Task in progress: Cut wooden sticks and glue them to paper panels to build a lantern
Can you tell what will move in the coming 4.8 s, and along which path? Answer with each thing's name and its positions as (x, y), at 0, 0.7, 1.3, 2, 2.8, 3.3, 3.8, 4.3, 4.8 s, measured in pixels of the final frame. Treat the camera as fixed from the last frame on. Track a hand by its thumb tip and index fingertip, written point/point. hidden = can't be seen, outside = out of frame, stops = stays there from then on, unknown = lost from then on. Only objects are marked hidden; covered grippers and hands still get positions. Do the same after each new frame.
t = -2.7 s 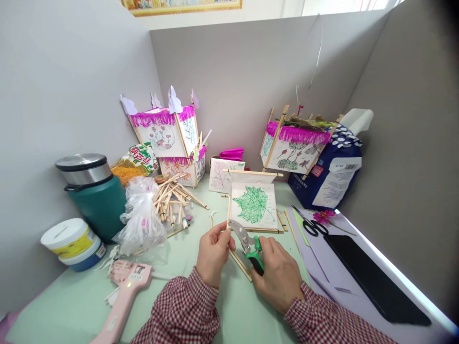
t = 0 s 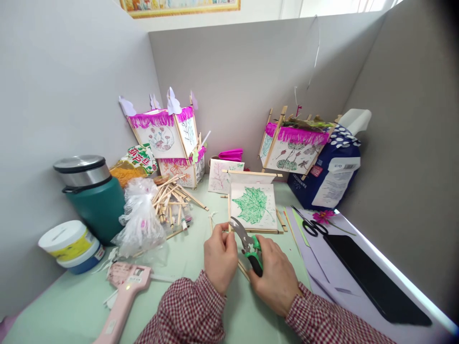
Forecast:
green-handled pruning shears: (251, 248) (252, 247) (256, 240) (253, 248) (252, 253) (263, 270) stops
thin wooden stick: (229, 208) (229, 209) (238, 220) (231, 209) (210, 209) (251, 230) (250, 239) stops
left hand: (235, 233)/(234, 229) (233, 229)/(231, 223) (244, 237)/(242, 231) (236, 230)/(235, 224) (213, 220)/(216, 227) (244, 240)/(253, 245) (244, 246)/(244, 251) (247, 251)/(249, 256) (247, 244)/(246, 254)
right hand: (254, 263)/(253, 238) (254, 264)/(252, 236) (258, 256)/(257, 234) (260, 264)/(255, 237) (250, 266)/(253, 235) (256, 229)/(252, 228) (251, 231)/(250, 241) (253, 232)/(253, 240) (258, 226)/(251, 236)

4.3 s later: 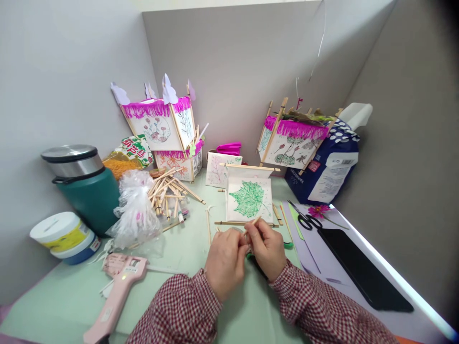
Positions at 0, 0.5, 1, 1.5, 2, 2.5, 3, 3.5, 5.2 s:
green-handled pruning shears: (255, 261) (255, 261) (255, 261) (255, 261) (255, 261) (255, 261) (257, 255) (285, 243) (250, 270)
thin wooden stick: (249, 230) (248, 231) (242, 228) (243, 229) (221, 217) (202, 227) (195, 232) (195, 232) hidden
long wooden stick: (238, 271) (238, 271) (238, 271) (238, 271) (238, 271) (205, 240) (210, 225) (202, 230) hidden
left hand: (242, 243)/(244, 248) (242, 236)/(241, 247) (239, 238)/(242, 241) (239, 239)/(244, 242) (221, 228)/(223, 234) (201, 235)/(199, 237) (229, 252)/(232, 245) (291, 280)/(275, 243) (163, 274)/(156, 264)
right hand: (248, 225)/(248, 233) (254, 220)/(246, 229) (245, 228)/(239, 236) (246, 228)/(243, 239) (237, 240)/(239, 245) (208, 238)/(206, 241) (262, 276)/(253, 242) (286, 254)/(277, 230) (280, 236)/(262, 233)

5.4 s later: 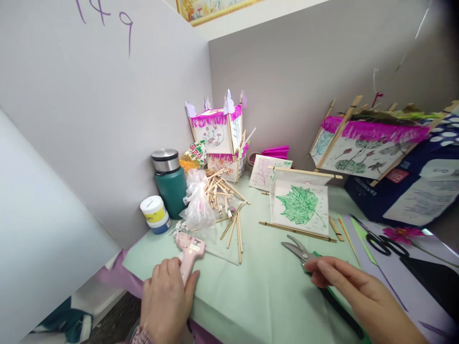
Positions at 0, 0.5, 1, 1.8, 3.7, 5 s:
pink hot glue gun: (189, 253) (210, 257) (289, 260) (319, 244) (362, 234) (368, 235)
left hand: (194, 267)/(185, 265) (203, 282)/(194, 269) (252, 275)/(248, 264) (298, 227)/(292, 213) (275, 210)/(277, 204) (276, 211)/(280, 209)
right hand: (320, 263)/(308, 266) (276, 299)/(274, 309) (281, 265)/(267, 262) (310, 237)/(303, 246) (348, 224)/(344, 219) (353, 222)/(345, 223)

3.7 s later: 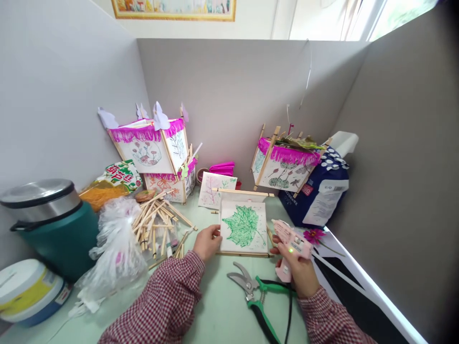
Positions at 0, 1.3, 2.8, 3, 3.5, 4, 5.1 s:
pink hot glue gun: (290, 247) (292, 248) (247, 254) (240, 253) (236, 253) (235, 253) (249, 256)
paper panel with green leaf drawing: (243, 226) (246, 228) (216, 200) (212, 198) (212, 198) (207, 195) (212, 197)
left hand: (221, 237)/(223, 229) (221, 240)/(225, 236) (203, 230)/(203, 229) (201, 227)/(201, 226) (200, 227)/(200, 227) (196, 225)/(197, 223) (199, 226)/(200, 226)
right hand: (279, 246)/(277, 238) (283, 244)/(278, 244) (241, 244)/(239, 268) (234, 245)/(234, 270) (231, 246)/(234, 271) (230, 245)/(235, 271) (241, 247)/(247, 274)

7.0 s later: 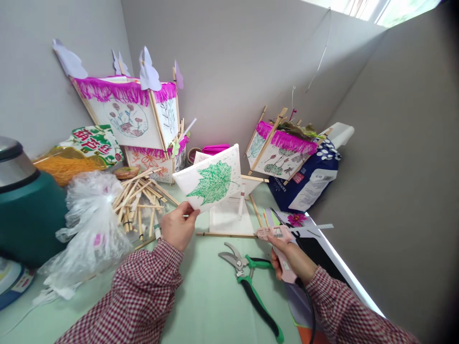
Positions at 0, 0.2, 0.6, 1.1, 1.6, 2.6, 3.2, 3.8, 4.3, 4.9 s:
pink hot glue gun: (280, 242) (281, 242) (282, 244) (272, 243) (222, 269) (191, 299) stops
paper panel with green leaf drawing: (213, 182) (212, 181) (212, 180) (211, 179) (198, 169) (241, 213) (243, 211) (242, 213) stops
left hand: (198, 210)/(197, 209) (197, 210)/(196, 208) (197, 210)/(196, 209) (196, 209)/(196, 208) (188, 204)/(188, 201) (213, 223)/(210, 233) (212, 221)/(215, 222) (211, 223)/(212, 226) (213, 226)/(211, 229) (214, 225)/(210, 230)
right hand: (266, 232)/(275, 259) (267, 233)/(276, 259) (267, 234)/(277, 263) (258, 234)/(269, 260) (217, 276)/(224, 274) (260, 225)/(264, 236) stops

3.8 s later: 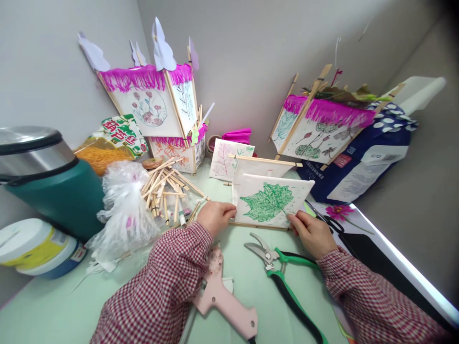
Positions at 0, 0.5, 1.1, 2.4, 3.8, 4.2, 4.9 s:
left hand: (235, 211)/(236, 215) (237, 215)/(235, 218) (238, 214)/(234, 219) (236, 217)/(234, 220) (225, 222)/(234, 221) (234, 220)/(235, 217) (236, 219)/(234, 223)
right hand: (290, 216)/(297, 230) (290, 216)/(296, 230) (291, 214)/(296, 227) (287, 221)/(292, 229) (285, 223)/(284, 224) (285, 222)/(287, 228) (288, 222)/(292, 229)

